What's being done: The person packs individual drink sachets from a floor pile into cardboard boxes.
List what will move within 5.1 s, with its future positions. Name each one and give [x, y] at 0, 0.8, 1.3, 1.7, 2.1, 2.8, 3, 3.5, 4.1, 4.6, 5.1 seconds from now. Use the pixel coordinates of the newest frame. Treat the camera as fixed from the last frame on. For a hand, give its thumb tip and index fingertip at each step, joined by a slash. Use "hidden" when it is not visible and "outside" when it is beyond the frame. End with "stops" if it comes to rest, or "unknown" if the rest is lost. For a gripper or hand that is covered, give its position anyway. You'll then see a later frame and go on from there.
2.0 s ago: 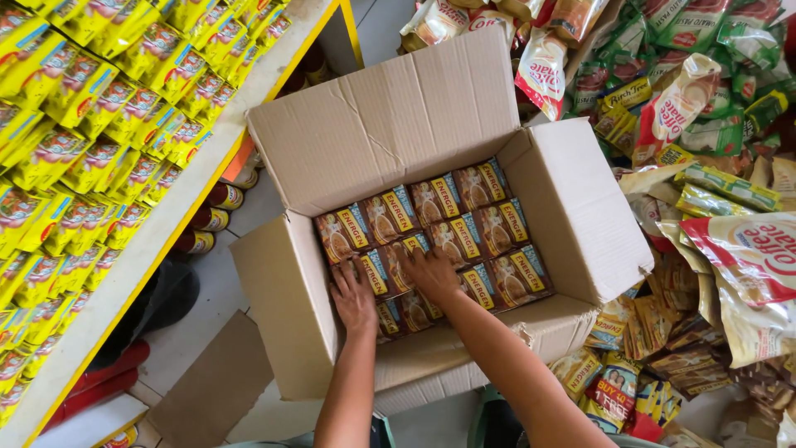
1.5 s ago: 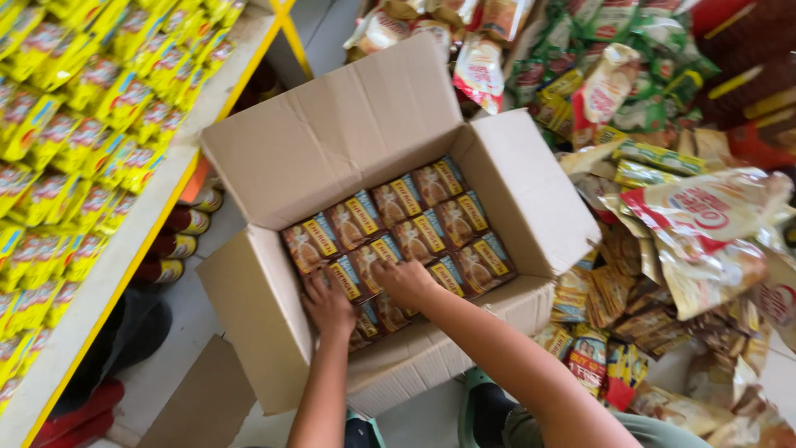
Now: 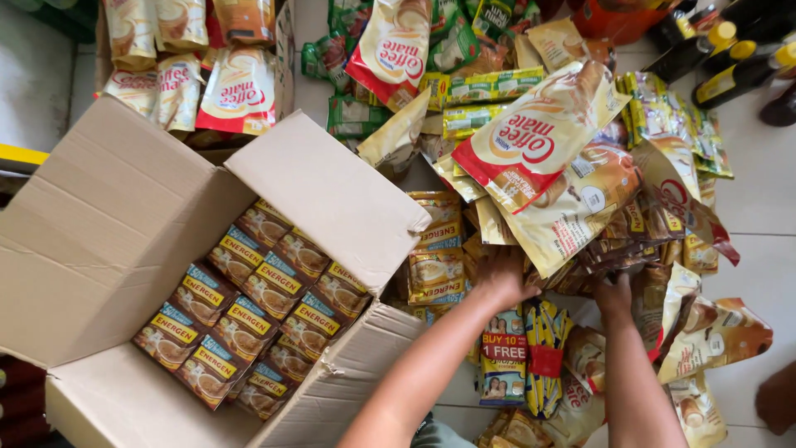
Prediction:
stack of brown Energen sachets: [570, 276] [576, 299] [532, 364] [521, 377] [517, 365] [511, 362] [509, 362] [536, 356] [258, 410] [266, 398] [294, 384]
left hand: [537, 290]/[521, 246] [527, 288]/[519, 273] [495, 334]/[483, 307] [478, 355]/[470, 338] [477, 339]/[463, 320] [467, 327]/[476, 344] [469, 327]/[467, 335] [481, 338]/[475, 321] [223, 421]/[226, 369] [258, 406]/[251, 379] [273, 372]/[279, 373]
right hand: [589, 270]/[605, 264] [602, 290]/[603, 294] [572, 372]/[567, 370] [561, 384]/[561, 388] [551, 362]/[579, 366] [554, 349]/[547, 359] [548, 348]/[542, 358] [602, 341]/[603, 327] [301, 328]/[311, 295] [281, 371]/[293, 330] [299, 346]/[325, 323]

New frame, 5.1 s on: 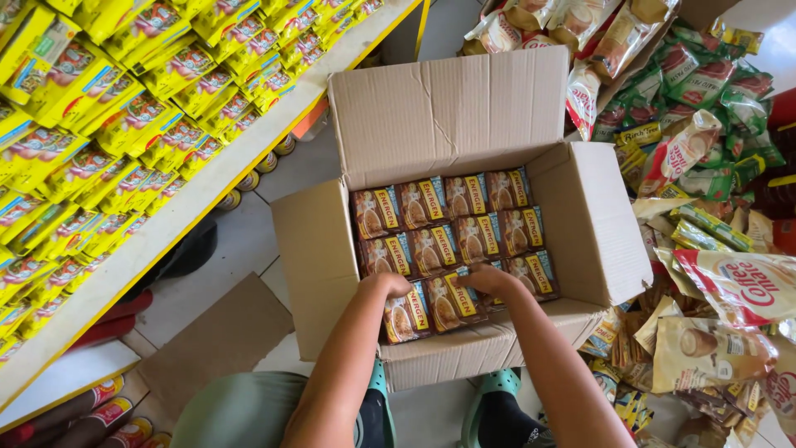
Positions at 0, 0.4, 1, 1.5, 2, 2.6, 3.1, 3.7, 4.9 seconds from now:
stack of brown Energen sachets: [428, 306] [422, 303] [421, 301] [413, 298] [410, 301] [419, 304] [418, 312] [432, 297] [432, 297]
gold and brown Coffee-mate pouch: [711, 352] [711, 352] [711, 352] [711, 352] [711, 352] [711, 352] [711, 352] [711, 352] [763, 340]
left hand: [411, 285]/[398, 289] [391, 295]/[387, 290] [377, 290]/[369, 280] [392, 314]/[385, 303] [395, 322]/[388, 311] [392, 282]/[382, 247] [392, 284]/[381, 254] [425, 270]/[396, 241] [664, 354]/[681, 329]
right hand: [452, 281]/[464, 279] [443, 285]/[462, 279] [443, 279]/[460, 274] [444, 309]/[445, 310] [431, 309]/[434, 307] [420, 286]/[416, 242] [421, 277]/[415, 249] [572, 315]/[566, 287] [755, 361]/[751, 343]

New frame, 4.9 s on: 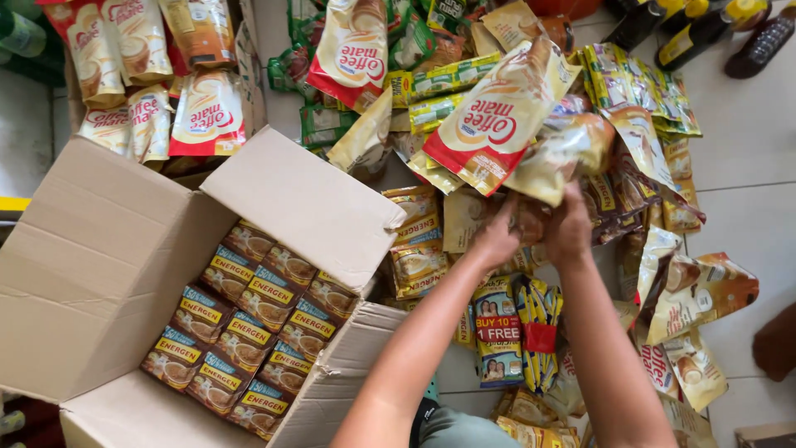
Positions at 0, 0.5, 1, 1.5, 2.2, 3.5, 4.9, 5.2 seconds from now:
stack of brown Energen sachets: [597, 214] [584, 226] [563, 253] [525, 293] [495, 318] [449, 323] [246, 364] [277, 354]
gold and brown Coffee-mate pouch: [560, 157] [544, 201] stops
left hand: [515, 232]/[514, 192] [533, 248]/[526, 242] [539, 257]/[530, 256] [510, 303]/[503, 302] [461, 335]/[446, 320] [452, 321]/[424, 311] [199, 396]/[203, 369] [263, 380]/[243, 344]
right hand: [567, 184]/[554, 169] [577, 230]/[587, 232] [562, 256]/[560, 251] [516, 319]/[518, 309] [529, 321]/[519, 325] [439, 356]/[437, 348] [305, 312]/[300, 286] [321, 333]/[305, 301]

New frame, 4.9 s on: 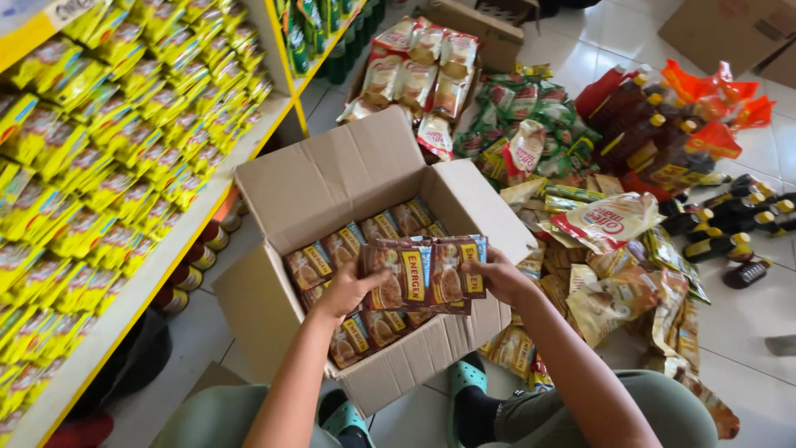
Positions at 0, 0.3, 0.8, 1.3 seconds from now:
stack of brown Energen sachets: [423, 274] [430, 286] [434, 290] [412, 288]
left hand: [388, 277]/[386, 267] [408, 301]/[394, 276] [412, 308]/[399, 282] [378, 278]/[374, 278]
right hand: [466, 265]/[462, 252] [459, 289]/[455, 265] [470, 301]/[465, 275] [457, 250]/[438, 267]

